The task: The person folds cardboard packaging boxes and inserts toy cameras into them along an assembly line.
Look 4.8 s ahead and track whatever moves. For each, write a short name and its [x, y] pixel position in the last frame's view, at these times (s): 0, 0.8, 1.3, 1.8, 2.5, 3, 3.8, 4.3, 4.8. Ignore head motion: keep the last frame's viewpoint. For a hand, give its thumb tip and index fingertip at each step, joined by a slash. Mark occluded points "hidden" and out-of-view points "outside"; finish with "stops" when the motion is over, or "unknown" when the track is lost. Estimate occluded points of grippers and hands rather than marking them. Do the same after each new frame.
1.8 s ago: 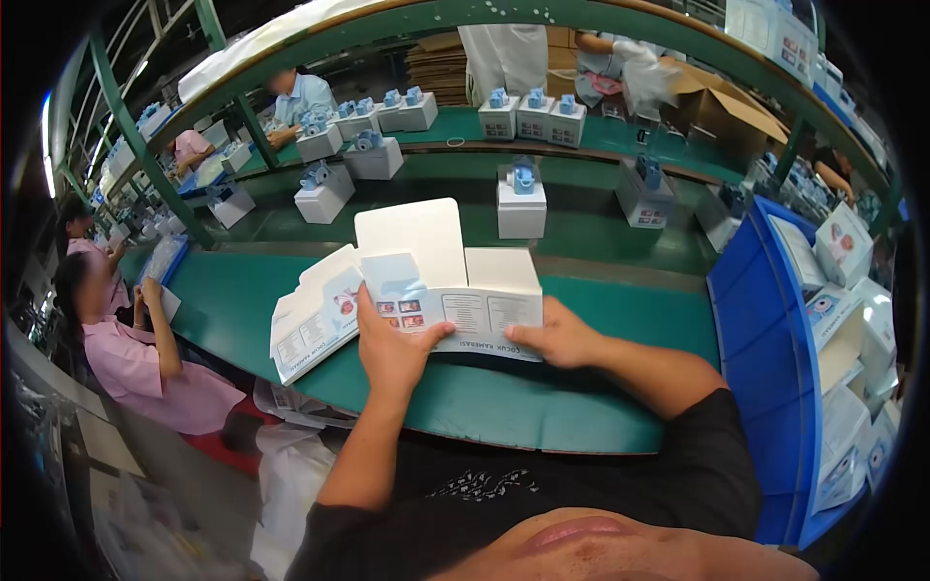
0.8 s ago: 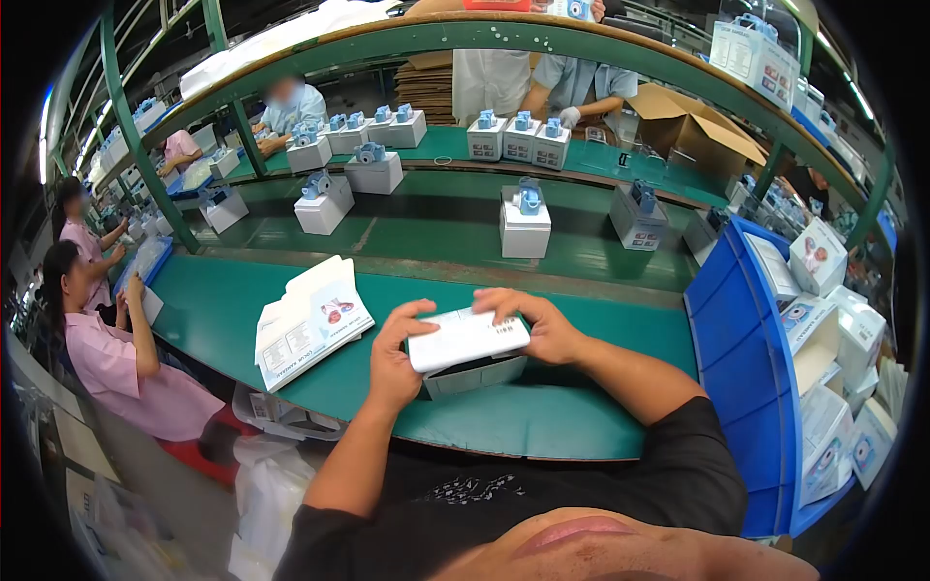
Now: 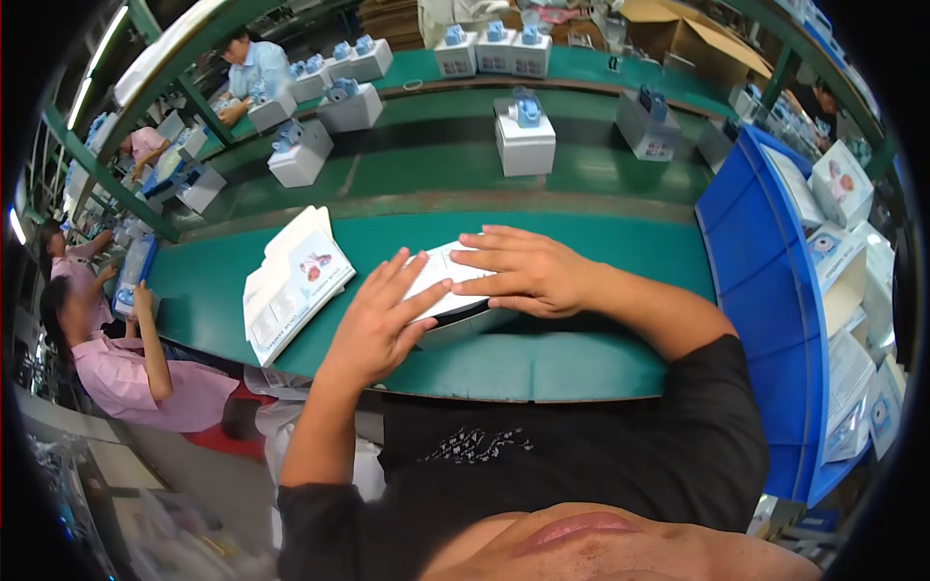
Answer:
printed light blue cardboard box: [453, 290] [437, 283] [365, 287] [375, 270] [427, 294] [420, 285] [344, 243] [378, 235] [537, 116]
blue toy camera on white insert: [525, 137] [525, 137] [553, 131] [452, 158] [449, 255] [436, 240] [381, 191] [401, 190] [540, 91]
printed light blue cardboard box: [295, 283] [295, 283] [295, 283] [295, 283] [295, 283] [295, 283] [295, 283] [295, 283] [264, 276]
left hand: [432, 326]/[446, 282] [424, 328]/[404, 246] [331, 298]/[344, 275] [319, 271]/[363, 252] [385, 264]/[443, 255] [378, 266]/[422, 249] [327, 263]/[344, 228] [351, 278]/[344, 245] [275, 336]/[255, 284]
right hand: [496, 302]/[462, 288] [502, 157]/[544, 102] [553, 145]/[596, 113] [553, 180]/[512, 70] [544, 234]/[454, 136] [506, 208]/[442, 118] [424, 252]/[424, 166] [424, 260]/[443, 149] [528, 113]/[562, 99]

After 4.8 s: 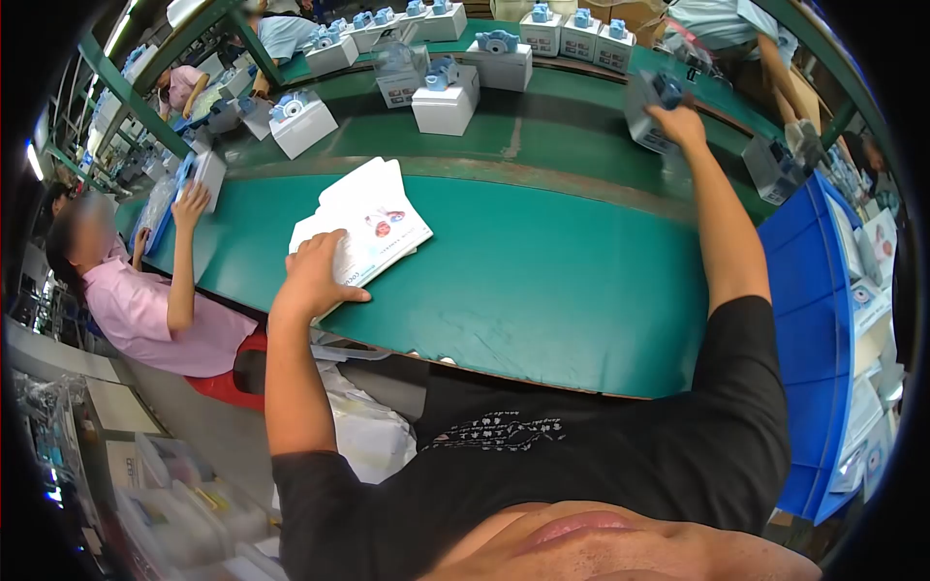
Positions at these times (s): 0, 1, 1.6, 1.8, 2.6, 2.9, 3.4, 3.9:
printed light blue cardboard box: [363, 227] [398, 224] [494, 222] [517, 231] [505, 250] [502, 244] [476, 240] [418, 205]
left hand: [359, 298]/[339, 234] [397, 291]/[357, 227] [425, 252]/[437, 216] [473, 250]/[460, 217] [480, 307]/[490, 232] [471, 295]/[493, 249] [452, 294]/[474, 251] [407, 253]/[392, 192]
right hand: [649, 114]/[675, 108] [458, 273]/[456, 219] [565, 234]/[542, 200] [567, 240]/[554, 198] [544, 295]/[514, 244] [536, 284]/[507, 253] [523, 287]/[492, 266] [534, 97]/[555, 64]

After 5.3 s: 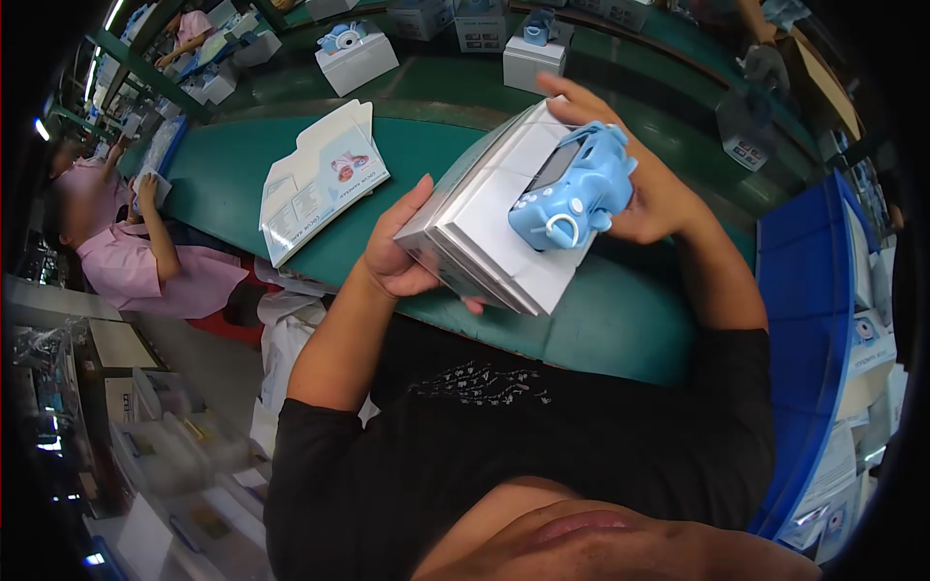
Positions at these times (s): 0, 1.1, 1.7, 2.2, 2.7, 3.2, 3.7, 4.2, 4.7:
printed light blue cardboard box: [458, 221] [714, 131] stops
blue toy camera on white insert: [545, 198] [727, 103] stops
printed light blue cardboard box: [323, 180] [311, 179] [415, 176] [414, 181] [432, 194] [418, 222] [416, 205] [411, 211] [400, 208]
left hand: [416, 182]/[480, 187] [313, 255]/[270, 176] [370, 255]/[310, 170] [345, 216]/[363, 171] [401, 218]/[404, 175] [401, 254]/[410, 203] [394, 252]/[415, 213] [393, 252]/[412, 214] [379, 255]/[404, 219]
right hand: [596, 230]/[577, 100] [624, 118]/[684, 77] [484, 248]/[487, 156] [480, 218]/[459, 172] [477, 222]/[473, 168] [475, 247]/[452, 205] [460, 251]/[431, 219] [450, 255]/[420, 223] [444, 258]/[415, 226]

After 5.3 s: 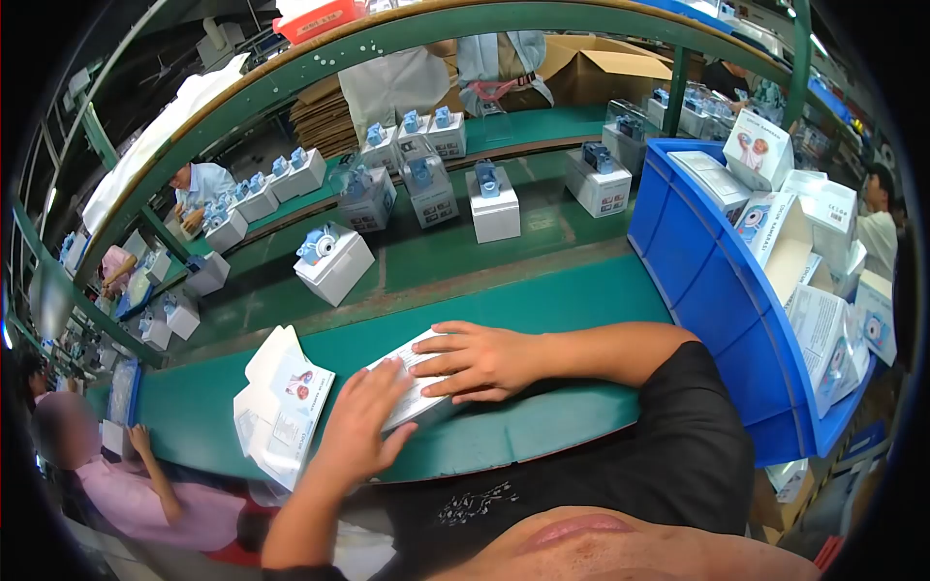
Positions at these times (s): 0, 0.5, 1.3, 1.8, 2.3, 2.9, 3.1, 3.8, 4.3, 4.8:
printed light blue cardboard box: [410, 378] [383, 366] [318, 356] [320, 351] [478, 198] [524, 198] stops
blue toy camera on white insert: [493, 203] [488, 204] [370, 291] [364, 291] [487, 172] [502, 173] stops
printed light blue cardboard box: [282, 405] [282, 405] [282, 405] [282, 405] [282, 405] [262, 404] [276, 364] [319, 371] [321, 372] [331, 392]
left hand: [412, 428]/[411, 373] [369, 395]/[332, 349] [306, 381]/[313, 345] [311, 381]/[322, 342] [276, 426]/[238, 389] [280, 445]/[242, 402] [299, 424]/[257, 366] [294, 414]/[276, 387] [269, 414]/[276, 385] [295, 408]/[274, 371]
right hand: [462, 401]/[430, 384] [463, 214]/[507, 182] [414, 340]/[403, 275] [394, 357]/[382, 288] [480, 194]/[515, 157] [449, 210]/[480, 161] [351, 357]/[353, 286] [341, 398]/[333, 360] [327, 362]/[327, 331] [343, 386]/[308, 344]

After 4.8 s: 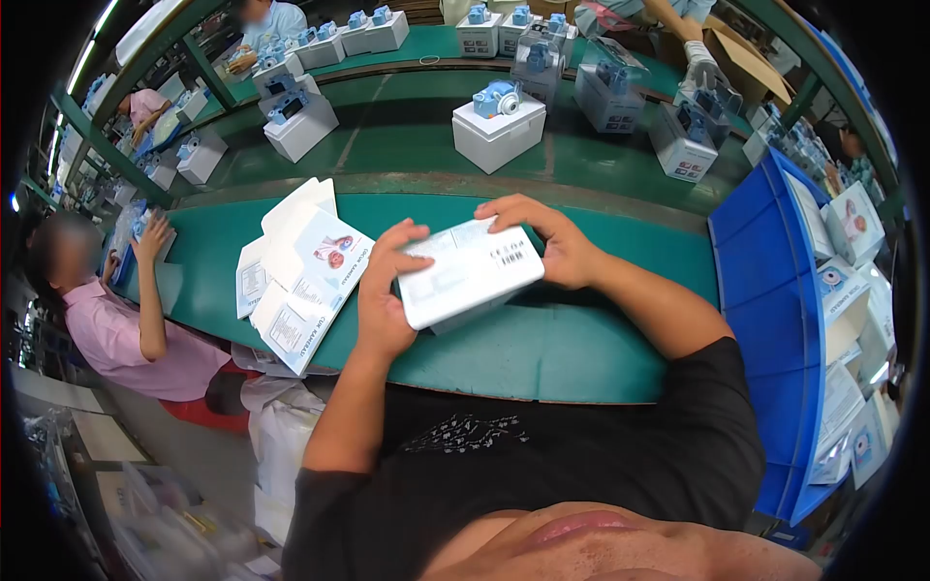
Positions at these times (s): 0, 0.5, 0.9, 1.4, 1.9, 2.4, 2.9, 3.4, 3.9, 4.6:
printed light blue cardboard box: [469, 273] [444, 264] [452, 257] [440, 264] [435, 288] [330, 250] [327, 239] [320, 252] [305, 255] [507, 123]
blue toy camera on white insert: [498, 126] [498, 126] [498, 126] [498, 126] [506, 130] [466, 124] [387, 177] [364, 170] [347, 183] [521, 88]
printed light blue cardboard box: [308, 279] [308, 279] [308, 279] [308, 279] [308, 279] [308, 279] [308, 279] [308, 279] [308, 279] [275, 269]
left hand: [443, 289]/[422, 233] [441, 309]/[447, 262] [435, 309]/[450, 269] [434, 310]/[443, 257] [429, 312]/[434, 240] [304, 261]/[317, 237] [312, 244]/[341, 213] [312, 249]/[343, 215] [296, 259]/[323, 222] [289, 324]/[253, 282]
right hand: [513, 274]/[486, 211] [500, 293]/[468, 266] [499, 282]/[470, 267] [487, 294]/[459, 275] [508, 132]/[554, 82] [477, 149]/[505, 78] [435, 255]/[405, 119] [389, 231]/[379, 147] [374, 242]/[376, 175] [508, 109]/[543, 85]

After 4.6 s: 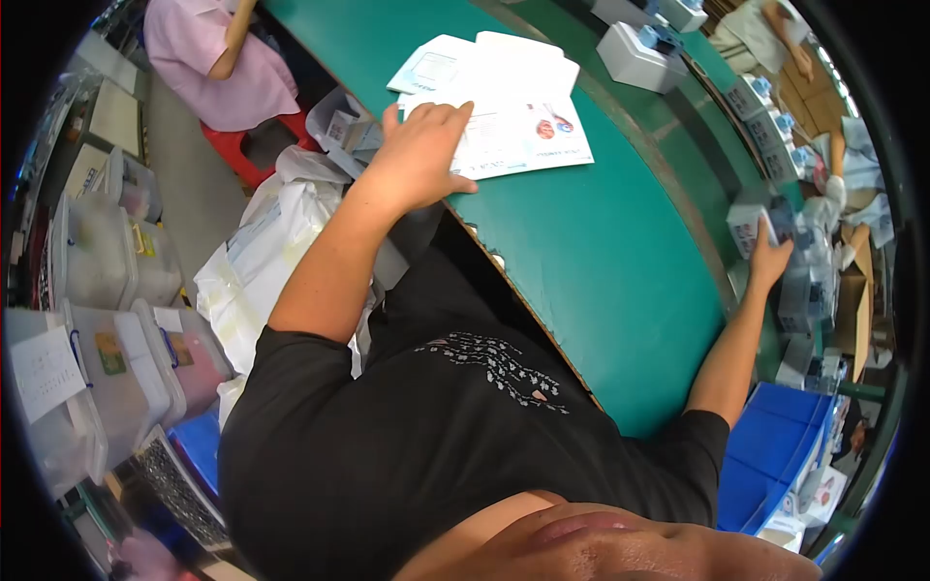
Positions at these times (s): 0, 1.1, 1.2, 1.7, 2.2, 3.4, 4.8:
printed light blue cardboard box: [751, 228] [780, 262] stops
blue toy camera on white insert: [777, 218] [801, 249] stops
printed light blue cardboard box: [501, 113] [652, 211] [653, 198] [673, 234] [649, 228] [633, 245] [599, 209]
left hand: [472, 184]/[478, 104] [633, 236]/[596, 147] [627, 217]/[589, 129] [653, 205]/[648, 166] [629, 226]/[633, 172] [594, 266]/[632, 235] [579, 204]/[585, 150]
right hand: [762, 223]/[789, 236] [671, 295]/[673, 273] [672, 287]/[665, 265] [740, 265]/[706, 221] [687, 276]/[692, 223] [642, 309]/[647, 263] [719, 162]/[737, 155]

